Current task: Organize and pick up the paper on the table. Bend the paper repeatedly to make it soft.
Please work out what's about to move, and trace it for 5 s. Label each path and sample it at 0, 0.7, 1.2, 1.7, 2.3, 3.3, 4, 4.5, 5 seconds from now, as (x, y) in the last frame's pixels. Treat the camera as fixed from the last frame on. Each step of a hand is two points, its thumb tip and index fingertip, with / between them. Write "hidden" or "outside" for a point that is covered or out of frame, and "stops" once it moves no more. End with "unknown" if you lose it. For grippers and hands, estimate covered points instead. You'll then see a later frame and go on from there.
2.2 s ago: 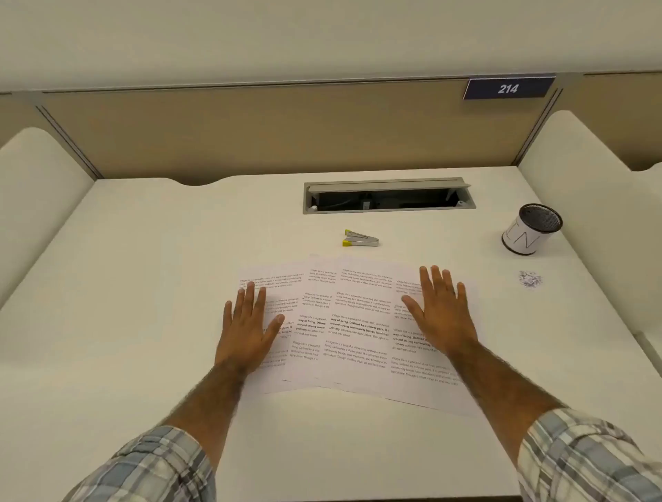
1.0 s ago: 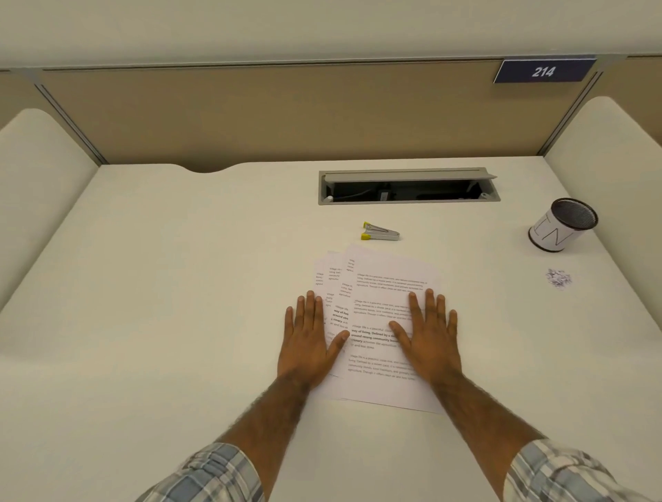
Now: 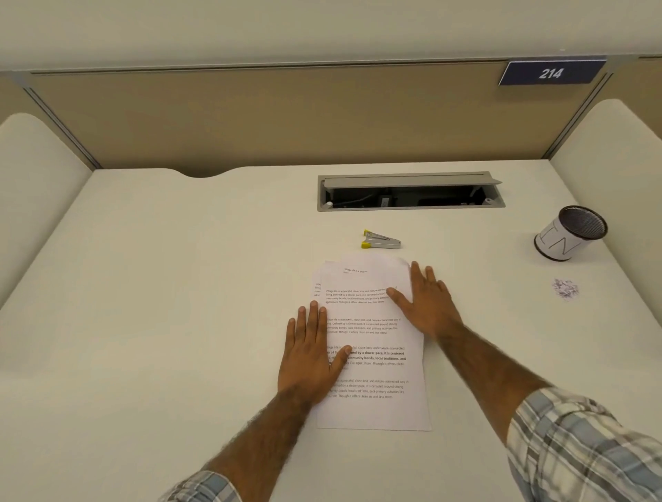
stack of printed paper sheets: (368, 342) (370, 346) (369, 341) (372, 333) (388, 260) (381, 296) (376, 304) (375, 302) (359, 237)
left hand: (346, 345)/(320, 306) (346, 344)/(322, 306) (346, 344)/(320, 306) (334, 325)/(304, 298) (342, 274)/(346, 250) (353, 277)/(350, 262) (341, 280)/(345, 269) (341, 277)/(346, 264) (289, 230)/(286, 205)
right hand: (391, 290)/(415, 265) (363, 319)/(366, 302) (370, 319)/(382, 281) (397, 328)/(389, 313) (414, 278)/(415, 253) (429, 284)/(425, 257) (428, 278)/(420, 261) (429, 282)/(418, 275) (441, 316)/(434, 304)

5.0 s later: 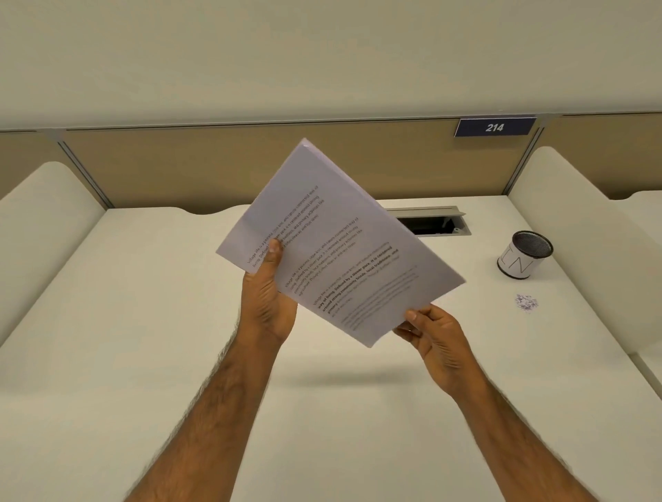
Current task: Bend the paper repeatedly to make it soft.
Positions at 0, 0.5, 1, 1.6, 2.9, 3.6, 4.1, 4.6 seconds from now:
stack of printed paper sheets: (336, 248) (356, 281) (356, 298) (349, 277) (357, 315) (337, 280) (349, 320) (358, 356)
left hand: (281, 243)/(278, 225) (259, 261)/(276, 249) (297, 299)/(305, 292) (292, 296)/(291, 278) (306, 312)/(314, 302) (297, 279)/(301, 265) (276, 282)/(304, 289) (321, 328)/(326, 326)
right hand: (404, 311)/(401, 306) (417, 301)/(415, 283) (414, 306)/(409, 293) (403, 296)/(405, 280) (415, 317)/(409, 304) (376, 289)/(376, 273) (383, 292)/(377, 279) (377, 330)/(374, 326)

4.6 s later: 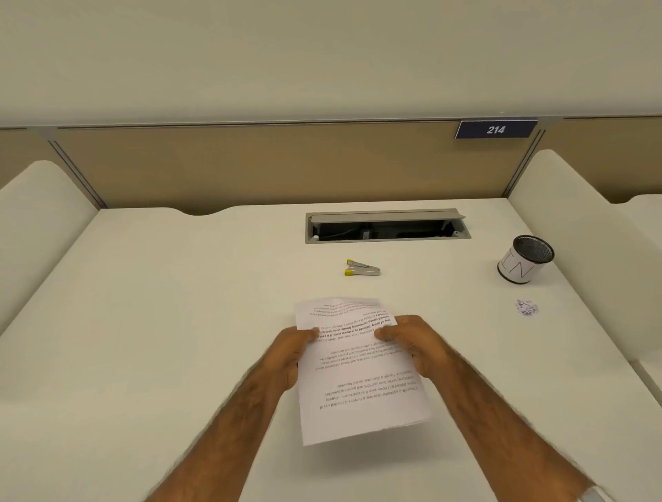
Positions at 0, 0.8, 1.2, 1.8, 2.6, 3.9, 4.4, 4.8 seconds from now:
stack of printed paper sheets: (357, 364) (347, 270) (351, 301) (351, 297) (336, 226) (349, 316) (341, 320) (340, 275)
left hand: (319, 335)/(324, 332) (318, 272)/(329, 259) (322, 287)/(328, 278) (318, 272)/(328, 267) (257, 230)/(264, 209) (302, 323)/(302, 319) (289, 315)/(293, 309) (272, 280)/(276, 276)
right hand: (376, 337)/(373, 333) (379, 276)/(372, 266) (378, 292)/(375, 280) (382, 286)/(378, 273) (399, 278)/(406, 253) (396, 325)/(394, 309) (404, 321)/(399, 308) (410, 307)/(407, 297)

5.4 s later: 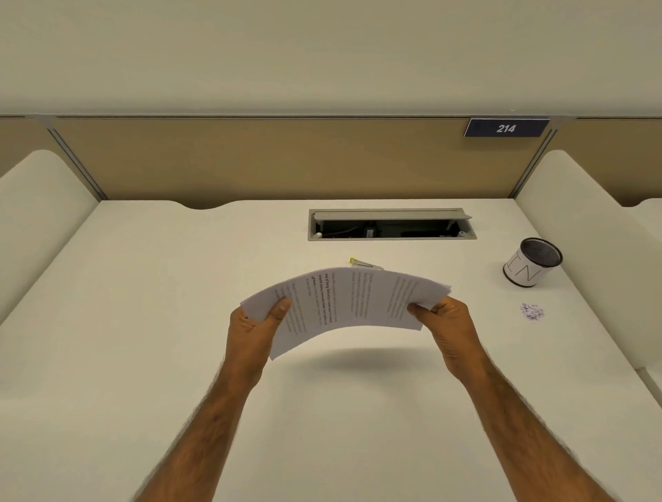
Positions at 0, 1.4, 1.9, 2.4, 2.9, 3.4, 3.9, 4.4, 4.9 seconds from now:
stack of printed paper sheets: (345, 299) (347, 273) (361, 286) (359, 302) (353, 318) (351, 324) (312, 247) (350, 285) (346, 301)
left hand: (287, 301)/(288, 295) (293, 296)/(292, 276) (291, 294)/(300, 283) (327, 282)/(331, 281) (325, 293)/(327, 285) (324, 297)/(330, 290) (248, 241)/(249, 217) (247, 278)/(263, 271) (285, 313)/(286, 303)
right hand: (410, 308)/(408, 293) (419, 267)/(416, 252) (410, 270)/(416, 248) (395, 283)/(393, 266) (387, 293)/(386, 275) (385, 299)/(382, 281) (410, 309)/(404, 295) (417, 299)/(418, 279) (407, 305)/(407, 293)

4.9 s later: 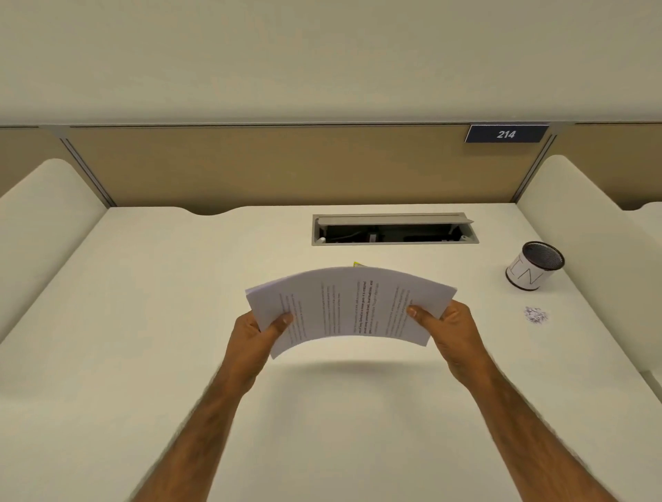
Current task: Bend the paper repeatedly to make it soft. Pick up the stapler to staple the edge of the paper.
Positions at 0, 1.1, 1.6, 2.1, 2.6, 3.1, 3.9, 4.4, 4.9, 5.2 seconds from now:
stack of printed paper sheets: (351, 303) (341, 326) (342, 324) (337, 322) (343, 334) (339, 332) (340, 345) (334, 329) (331, 331) (324, 326)
left hand: (291, 315)/(292, 305) (292, 324)/(290, 313) (294, 328)/(291, 316) (286, 322)/(286, 311) (289, 333)/(288, 319) (286, 320)/(292, 318) (282, 334)/(294, 337) (281, 321)/(293, 323) (277, 319)/(290, 322) (272, 316)/(285, 320)
right hand: (410, 308)/(410, 295) (401, 318)/(398, 309) (398, 328)/(400, 313) (397, 326)/(395, 314) (396, 345)/(397, 329) (398, 327)/(393, 319) (392, 331)/(386, 328) (394, 292)/(403, 308) (365, 278)/(366, 263) (362, 273)/(361, 265)

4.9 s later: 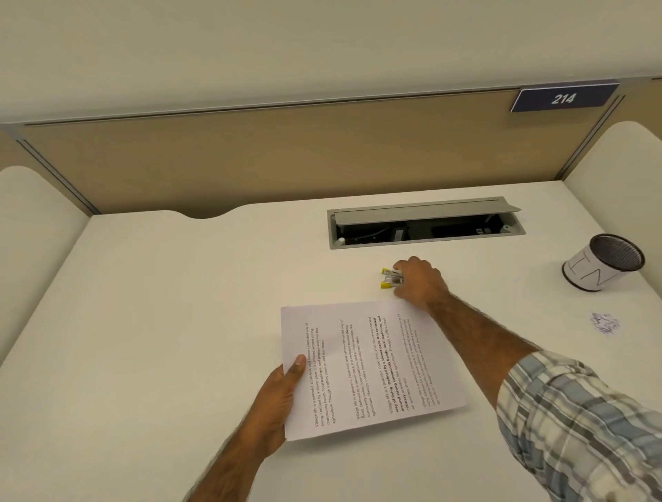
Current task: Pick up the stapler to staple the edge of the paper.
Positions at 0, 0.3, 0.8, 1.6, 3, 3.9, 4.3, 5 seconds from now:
stack of printed paper sheets: (369, 367) (361, 362) (369, 354) (388, 320) (406, 330) (407, 329) (407, 328) (399, 323)
small silver and yellow stapler: (396, 278) (393, 279) (479, 239) (363, 479) (354, 473) (358, 481) (359, 477) (358, 458)
left hand: (303, 358)/(318, 358) (296, 354)/(312, 355) (304, 349)/(319, 347) (311, 334)/(328, 325) (323, 342)/(338, 334) stops
right hand: (397, 289)/(396, 269) (393, 282)/(391, 272) (472, 235)/(485, 221) (359, 435)/(344, 445) (344, 419)/(336, 414) (345, 431)/(339, 409) (343, 427)/(339, 411) (323, 448)/(336, 407)

